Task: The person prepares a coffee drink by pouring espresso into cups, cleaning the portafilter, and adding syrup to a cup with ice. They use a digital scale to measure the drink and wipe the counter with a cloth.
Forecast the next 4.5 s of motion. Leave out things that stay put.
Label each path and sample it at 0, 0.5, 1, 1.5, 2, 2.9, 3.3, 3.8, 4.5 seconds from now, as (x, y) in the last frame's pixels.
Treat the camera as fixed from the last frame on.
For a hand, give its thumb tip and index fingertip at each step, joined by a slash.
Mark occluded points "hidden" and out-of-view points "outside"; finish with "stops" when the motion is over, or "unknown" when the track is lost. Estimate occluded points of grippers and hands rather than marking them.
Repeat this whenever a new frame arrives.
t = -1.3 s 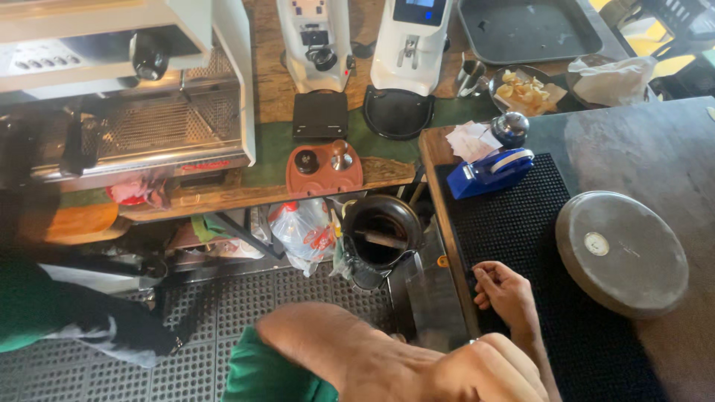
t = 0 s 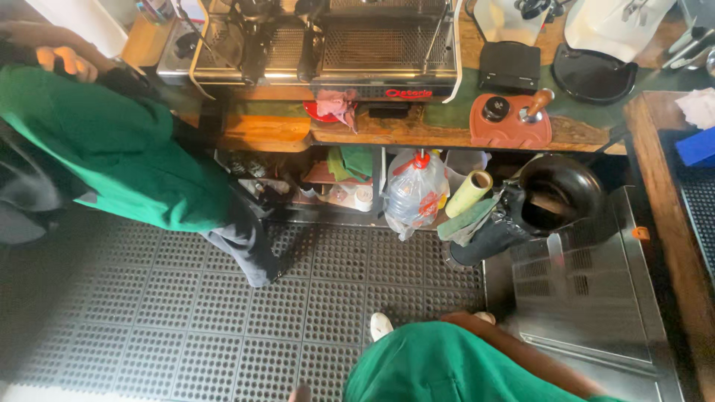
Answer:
left hand: (352, 333)/(349, 335) (343, 325)/(344, 334) (346, 352)/(346, 360) (350, 343)/(353, 352) (348, 359)/(349, 366) (342, 371)/(343, 366) (342, 381)/(342, 379) outside outside
right hand: (433, 328)/(425, 320) (463, 296)/(460, 297) (434, 321)/(432, 319) (454, 311)/(452, 310) (437, 310)/(436, 311) (442, 309)/(440, 307) (441, 312)/(441, 313) (435, 303)/(437, 302) (352, 367)/(357, 361)

